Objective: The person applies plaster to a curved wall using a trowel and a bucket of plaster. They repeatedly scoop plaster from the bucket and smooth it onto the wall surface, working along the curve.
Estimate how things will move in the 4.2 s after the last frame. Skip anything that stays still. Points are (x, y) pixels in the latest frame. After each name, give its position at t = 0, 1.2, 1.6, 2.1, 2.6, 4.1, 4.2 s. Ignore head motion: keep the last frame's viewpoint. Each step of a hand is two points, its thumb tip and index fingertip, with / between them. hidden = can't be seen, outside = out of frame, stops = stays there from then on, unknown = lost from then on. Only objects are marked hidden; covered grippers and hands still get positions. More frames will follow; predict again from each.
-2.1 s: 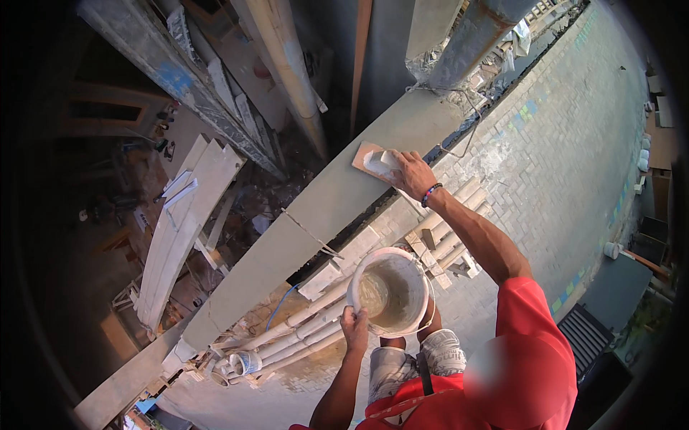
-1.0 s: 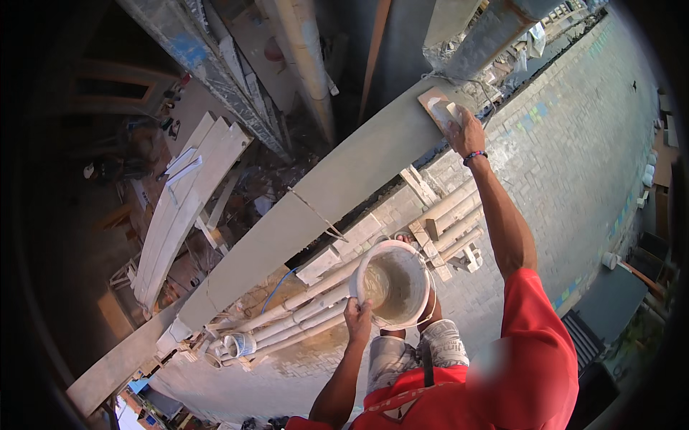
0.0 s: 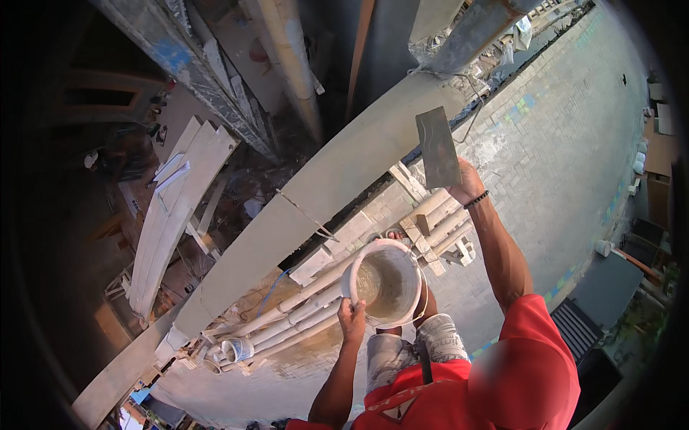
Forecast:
wooden plastering trowel: (438, 147) (457, 134) (417, 173) (421, 140) (402, 136) (337, 174) (341, 170)
right hand: (445, 156)/(434, 149) (464, 142)/(470, 127) (430, 174)/(431, 156) (438, 154)/(443, 135) (424, 151)/(427, 132) (361, 181)/(355, 160) (365, 178)/(361, 156)

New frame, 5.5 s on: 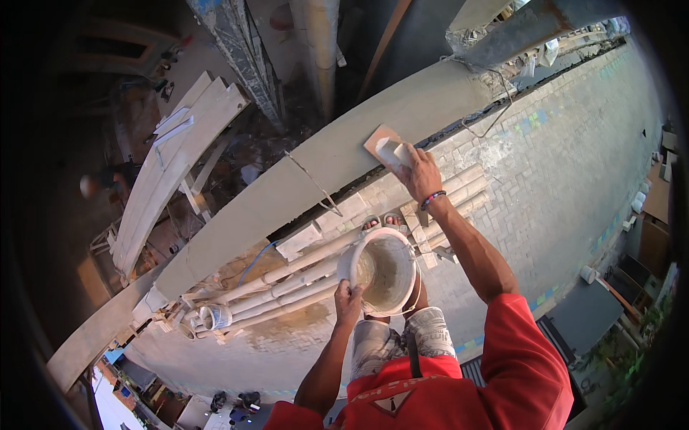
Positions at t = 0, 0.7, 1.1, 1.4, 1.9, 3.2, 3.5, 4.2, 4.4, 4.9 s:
wooden plastering trowel: (390, 148) (396, 142) (477, 102) (406, 124) (421, 89) (458, 125) (426, 115) (412, 148) (381, 145) (428, 182)
right hand: (405, 168)/(409, 144) (424, 146)/(428, 123) (481, 110)/(492, 101) (423, 143)/(427, 120) (429, 105)/(435, 85) (458, 128)/(457, 116) (433, 130)/(443, 113) (413, 166)/(421, 149) (391, 166)/(400, 149) (436, 194)/(445, 175)

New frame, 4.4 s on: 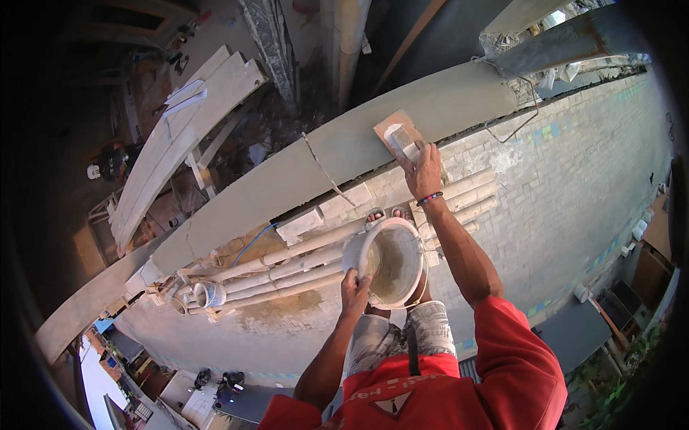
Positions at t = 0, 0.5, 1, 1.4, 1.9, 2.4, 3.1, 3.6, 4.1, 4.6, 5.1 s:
wooden plastering trowel: (401, 138) (444, 180) (392, 183) (385, 183) (380, 178) (373, 184) (449, 139) (446, 127) (419, 129) (437, 119) (445, 100)
right hand: (409, 159)/(420, 144) (451, 193)/(461, 174) (410, 194)/(417, 172) (405, 197)/(412, 173) (406, 189)/(410, 165) (398, 193)/(400, 169) (458, 158)/(467, 139) (459, 147)/(468, 130) (441, 145)/(449, 124) (449, 140)/(458, 120) (455, 120)/(464, 99)

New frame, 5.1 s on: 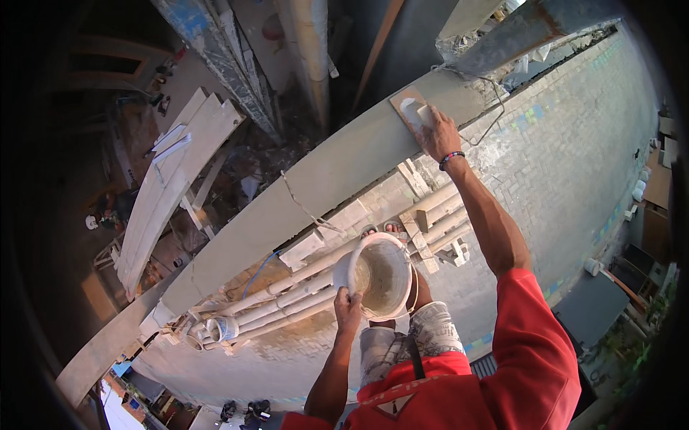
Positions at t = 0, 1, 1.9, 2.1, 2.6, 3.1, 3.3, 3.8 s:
wooden plastering trowel: (415, 113) (401, 123) (375, 147) (332, 180) (429, 113) (386, 132) (466, 96) (421, 103)
white plaster bucket: (377, 276) (375, 279) (360, 290) (357, 293) (351, 298) (357, 293) (358, 292) (360, 288)
left hand: (360, 291)/(355, 296) (361, 295)/(355, 302) (349, 305)/(347, 308) (347, 307)/(342, 314) (339, 313)/(336, 315) (343, 309)/(340, 312) stops
right hand: (427, 131)/(433, 109) (411, 140)/(418, 120) (387, 167)/(391, 145) (345, 198)/(346, 176) (422, 127)/(433, 108) (399, 148)/(405, 127) (463, 107)/(472, 95) (431, 119)/(441, 100)

